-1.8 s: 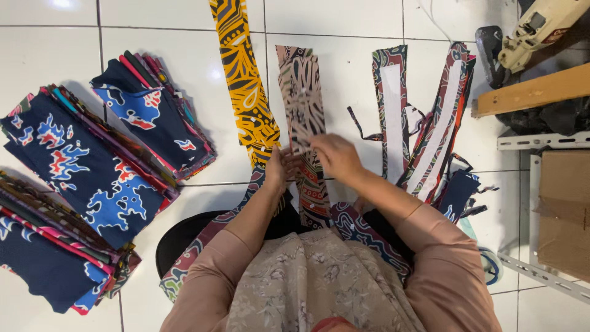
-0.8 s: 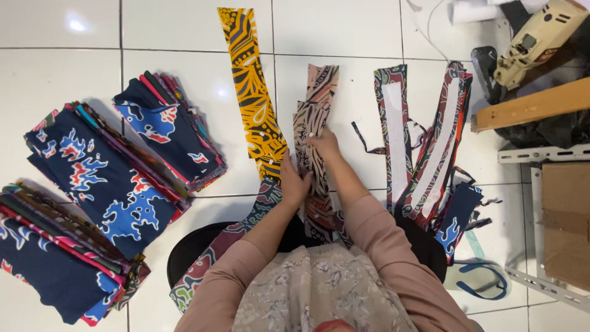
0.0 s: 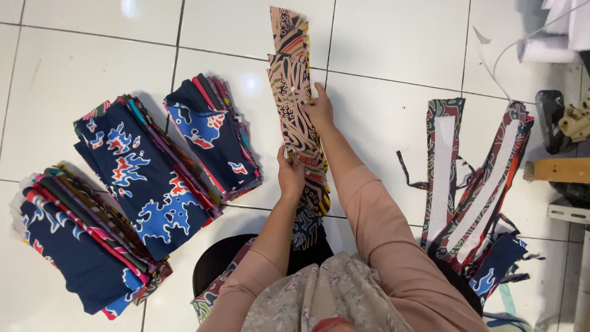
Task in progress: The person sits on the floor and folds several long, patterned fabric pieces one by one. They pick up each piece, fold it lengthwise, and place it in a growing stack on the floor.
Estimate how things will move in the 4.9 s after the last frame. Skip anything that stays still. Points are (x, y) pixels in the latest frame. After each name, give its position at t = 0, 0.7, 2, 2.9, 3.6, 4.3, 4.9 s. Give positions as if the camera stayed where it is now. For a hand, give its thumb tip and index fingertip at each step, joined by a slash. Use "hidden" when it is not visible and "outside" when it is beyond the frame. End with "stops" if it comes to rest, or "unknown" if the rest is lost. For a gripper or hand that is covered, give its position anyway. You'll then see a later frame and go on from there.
wide maroon patterned strip with white lining: (442, 171) (442, 171) (446, 177) (450, 165) (435, 159) stops
left hand: (299, 161)/(281, 146) (316, 153)/(304, 135) (229, 323)/(221, 311) (377, 298)/(379, 283) (403, 221)/(401, 213) (404, 221)/(399, 209) (411, 218)/(409, 216)
right hand: (302, 107)/(317, 81) (365, 219)/(363, 204) (435, 219)/(434, 217) (434, 208)/(440, 205) (427, 192)/(431, 186) (421, 191)/(422, 192) (425, 192)/(424, 192)

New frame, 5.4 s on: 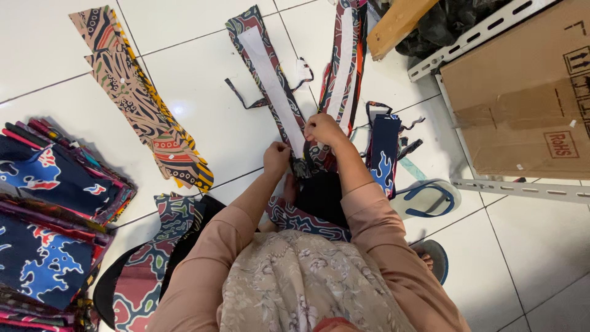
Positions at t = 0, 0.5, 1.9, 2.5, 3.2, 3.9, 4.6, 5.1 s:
wide maroon patterned strip with white lining: (274, 87) (273, 85) (219, 110) stops
narrow curved maroon strip with white lining: (344, 69) (344, 69) (344, 69) (340, 71) (334, 75) (333, 66) (335, 63) (336, 63)
left hand: (288, 148)/(285, 147) (286, 146)/(283, 144) (240, 174)/(221, 164) (260, 182)/(253, 170) (319, 140)/(317, 140) (313, 133)/(317, 136) (324, 131)/(321, 124) (324, 129)/(323, 127)
right hand: (308, 128)/(307, 133) (304, 128)/(304, 130) (323, 153)/(323, 143) (338, 136)/(335, 136) (329, 139)/(328, 138) (327, 141)/(325, 132) (330, 131)/(328, 128) (328, 131)/(327, 130)

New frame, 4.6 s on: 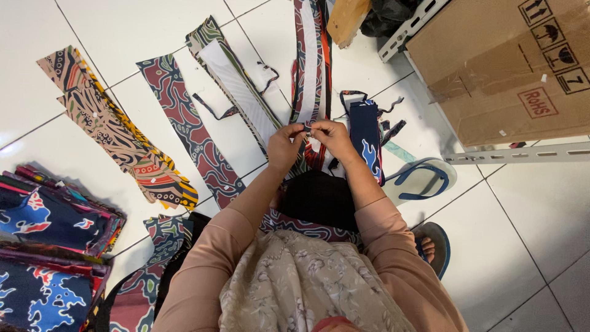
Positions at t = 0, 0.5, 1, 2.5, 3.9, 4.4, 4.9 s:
narrow curved maroon strip with white lining: (310, 63) (310, 63) (323, 59) (210, 124) (218, 125) stops
left hand: (304, 133)/(301, 126) (304, 132)/(303, 129) (294, 152)/(291, 150) (242, 192)/(236, 188) (285, 206)/(280, 199) (276, 205)/(270, 202) (257, 208)/(258, 200)
right hand: (313, 132)/(310, 129) (310, 132)/(309, 131) (371, 62)/(371, 64) (181, 77)/(164, 53) (308, 214)/(309, 207) (308, 212)/(309, 204) (283, 209)/(286, 203)

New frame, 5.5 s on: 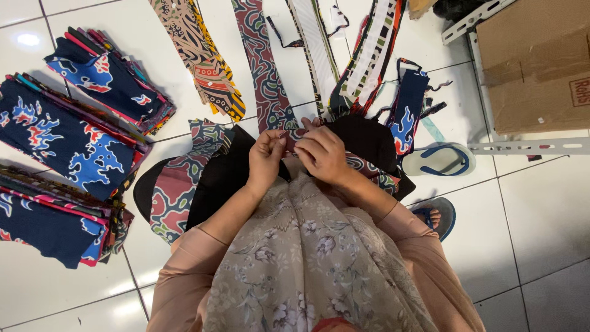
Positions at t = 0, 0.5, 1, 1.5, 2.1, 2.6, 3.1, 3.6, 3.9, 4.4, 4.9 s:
maroon and navy patterned fabric panel: (361, 168) (361, 165) (363, 165) (364, 165) (367, 166) (365, 176) (423, 180) (442, 151) (384, 137) (324, 159) (326, 166)
maroon, navy and green patterned fabric panel: (178, 177) (178, 177) (178, 177) (178, 177) (178, 177) (178, 177) (147, 191) (164, 182) (161, 183) (144, 198) (150, 195)
left hand: (284, 139)/(286, 133) (287, 143)/(289, 140) (291, 143)/(290, 136) (289, 140)/(289, 135) (285, 132)/(285, 132) (311, 146)/(314, 131) (188, 127)/(177, 132) (208, 141)/(204, 139) (195, 131)/(195, 132) (180, 128)/(178, 134) (191, 158)/(196, 154)
right hand: (296, 146)/(300, 142) (295, 139)/(296, 136) (298, 137)/(299, 133) (298, 138)/(297, 132) (311, 137)/(310, 137) (323, 148)/(320, 139) (459, 149)/(440, 139) (448, 105)/(442, 103) (382, 103)/(381, 102) (301, 129)/(287, 116) (198, 155)/(198, 147)

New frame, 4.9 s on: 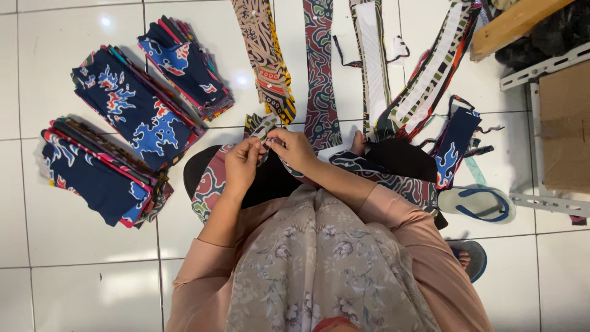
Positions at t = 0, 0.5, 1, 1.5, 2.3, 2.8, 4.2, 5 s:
maroon and navy patterned fabric panel: (378, 180) (376, 176) (376, 175) (377, 175) (382, 181) (368, 184) (400, 105) (368, 10)
maroon, navy and green patterned fabric panel: (217, 168) (216, 170) (215, 168) (215, 166) (162, 188) (223, 190) (488, 207) (393, 23)
left hand: (259, 145)/(263, 142) (260, 144)/(261, 142) (260, 143)/(264, 141) (262, 143)/(261, 141) (128, 187)/(126, 192) (270, 167)/(262, 149) outside (334, 98)/(326, 63)
right hand: (267, 142)/(269, 135) (268, 141)/(267, 133) (269, 140)/(266, 132) (266, 142)/(268, 136) (295, 127)/(293, 116) (280, 170)/(279, 140) unknown

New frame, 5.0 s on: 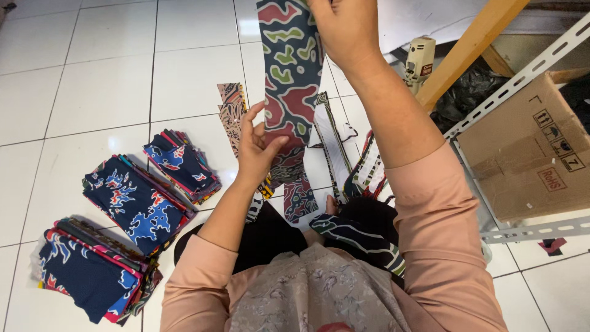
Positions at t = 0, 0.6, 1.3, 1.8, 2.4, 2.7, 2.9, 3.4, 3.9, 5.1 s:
wide maroon patterned strip with white lining: (295, 184) (295, 184) (295, 184) (280, 113) (278, 107) (253, 78) (237, 62) (237, 107) (232, 101) (237, 109)
narrow curved maroon strip with white lining: (282, 130) (282, 130) (282, 130) (285, 124) (284, 120) (261, 92) (246, 77) (240, 109) (235, 103) (235, 102)
maroon and navy patterned fabric panel: (293, 92) (275, 179) (298, 161) (294, 151) (287, 132) (270, 110) (255, 91) (244, 125) (238, 117) (236, 109)
maroon, navy and green patterned fabric panel: (291, 88) (273, 178) (297, 159) (294, 149) (287, 130) (269, 109) (254, 90) (243, 124) (237, 116) (235, 108)
left hand: (288, 141)/(280, 122) (277, 148)/(279, 144) (298, 172)/(297, 170) (288, 158)/(282, 157) (288, 154)/(284, 152) (278, 145)/(278, 144) (260, 138)/(260, 137) (252, 158)/(247, 156) (241, 138)/(212, 131) (235, 127)/(217, 117)
right hand: outside/(318, 11) (269, 186)/(261, 179) (299, 132)/(299, 130) (287, 129)/(300, 114) (279, 109)/(278, 106) (267, 90)/(264, 80) (250, 71)/(248, 60) (247, 109)/(247, 100) (245, 98)/(245, 98) (269, 118)/(269, 102)

